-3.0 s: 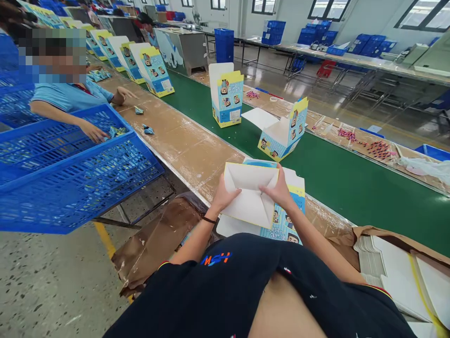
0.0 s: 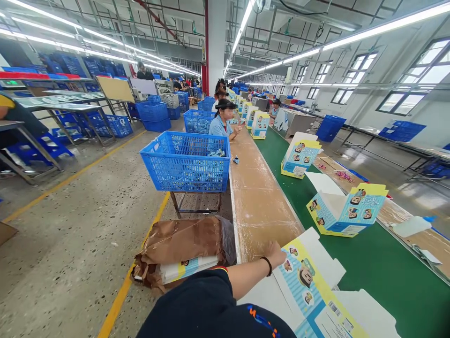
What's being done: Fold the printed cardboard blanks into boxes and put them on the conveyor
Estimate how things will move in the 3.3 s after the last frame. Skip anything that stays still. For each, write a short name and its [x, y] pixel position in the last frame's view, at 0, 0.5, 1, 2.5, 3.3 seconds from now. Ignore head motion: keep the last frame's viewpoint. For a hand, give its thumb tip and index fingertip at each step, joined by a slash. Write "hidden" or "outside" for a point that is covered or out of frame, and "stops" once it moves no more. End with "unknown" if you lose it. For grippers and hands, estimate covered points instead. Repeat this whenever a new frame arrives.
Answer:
blue and yellow printed cardboard box: [316, 291] [364, 296] [324, 270] [332, 325] [311, 326]
left hand: [291, 256]/[287, 251] [296, 215]/[291, 216] [291, 203]/[280, 189] [280, 214]/[267, 232] [313, 285]/[293, 280]

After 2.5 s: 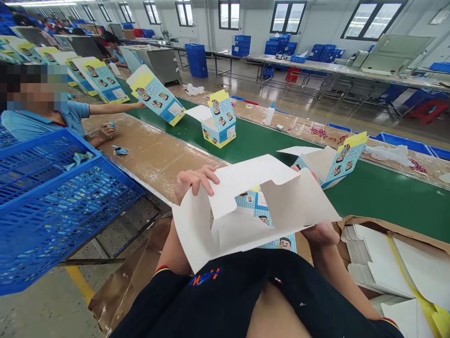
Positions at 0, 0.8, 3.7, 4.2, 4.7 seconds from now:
blue and yellow printed cardboard box: [253, 207] [253, 214] [345, 149] [421, 134] [315, 173]
blue and yellow printed cardboard box: [252, 212] [252, 212] [252, 212] [252, 212] [275, 196]
left hand: [180, 174]/[192, 195] [242, 194]/[233, 203] [245, 208]/[244, 175] [219, 211]/[216, 201] [223, 199]/[219, 199]
right hand: [320, 212]/[297, 169] [282, 183]/[267, 205] [397, 163]/[398, 163] [370, 178]/[372, 185] [310, 190]/[310, 195]

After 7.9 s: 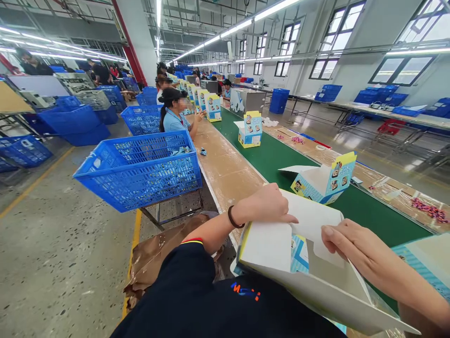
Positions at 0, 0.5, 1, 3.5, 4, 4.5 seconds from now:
blue and yellow printed cardboard box: [306, 258] [290, 255] [302, 243] hidden hidden outside
blue and yellow printed cardboard box: [300, 253] [300, 253] [300, 253] [300, 253] [300, 253] [330, 257]
left hand: [303, 222]/[271, 220] [301, 238]/[289, 231] [275, 292]/[275, 276] [252, 232]/[252, 228] [257, 226]/[256, 226] [266, 228]/[263, 224]
right hand: [330, 226]/[337, 256] [306, 239]/[310, 245] [334, 273]/[321, 265] unknown

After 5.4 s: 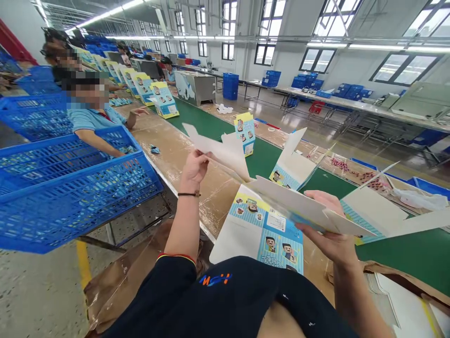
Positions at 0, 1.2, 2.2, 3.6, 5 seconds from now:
blue and yellow printed cardboard box: [274, 192] [288, 242] [280, 223] [284, 223] [447, 226]
left hand: [213, 151]/[205, 149] [273, 200]/[245, 206] [255, 226]/[266, 227] [249, 211]/[245, 191] [225, 221]/[220, 214]
right hand: [295, 222]/[306, 198] [305, 207]/[327, 234] [328, 300]/[282, 266] [301, 225]/[281, 225] [416, 245]/[409, 248]

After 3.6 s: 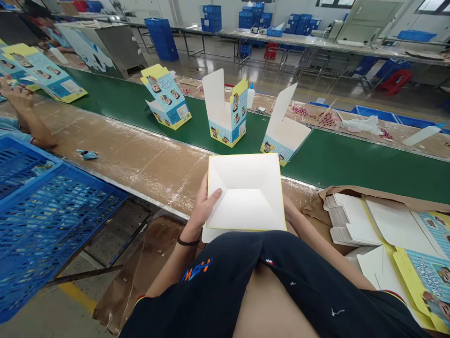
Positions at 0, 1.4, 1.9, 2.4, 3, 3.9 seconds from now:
blue and yellow printed cardboard box: [246, 192] [380, 140] [362, 149] stops
blue and yellow printed cardboard box: [256, 201] [256, 201] [245, 198] [236, 187] [219, 182] [228, 194]
left hand: [221, 187]/[212, 168] [208, 203]/[202, 198] [209, 191]/[208, 191] [196, 180]/[195, 184] [136, 139]/[143, 140] [115, 152]/[169, 148]
right hand: [273, 182]/[257, 188] [359, 164]/[354, 167] [268, 183]/[272, 183] unknown

